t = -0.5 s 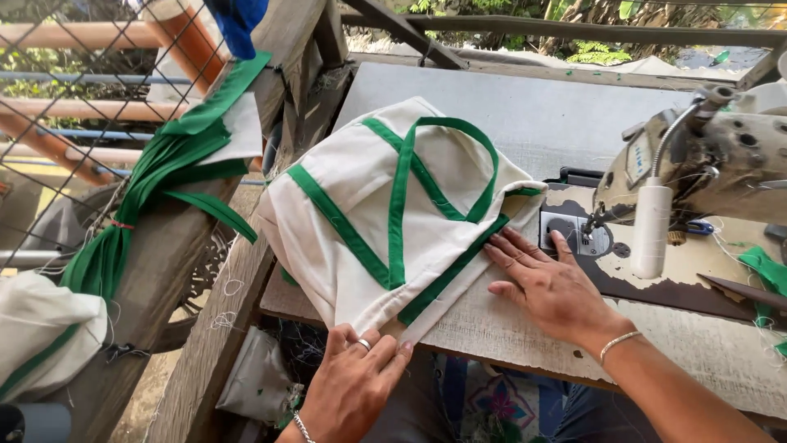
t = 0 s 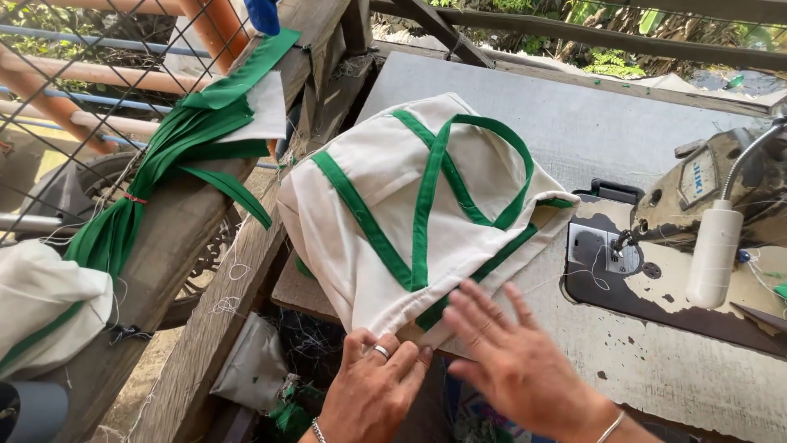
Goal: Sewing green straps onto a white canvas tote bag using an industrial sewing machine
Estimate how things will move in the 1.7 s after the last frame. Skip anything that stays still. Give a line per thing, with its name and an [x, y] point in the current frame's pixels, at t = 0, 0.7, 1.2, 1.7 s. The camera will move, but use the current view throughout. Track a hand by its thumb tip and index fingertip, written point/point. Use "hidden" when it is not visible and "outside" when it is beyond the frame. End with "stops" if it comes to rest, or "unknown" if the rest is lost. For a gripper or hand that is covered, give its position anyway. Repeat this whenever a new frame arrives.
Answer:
white canvas tote bag with green straps: [418, 215] [404, 225] [401, 233] [452, 240]
left hand: [418, 364]/[428, 348] [439, 365]/[446, 365] [434, 391]/[437, 365] [644, 324]/[654, 311]
right hand: [457, 361]/[451, 298] [515, 294]/[526, 237] [617, 405]/[611, 344] [639, 426]/[645, 377]

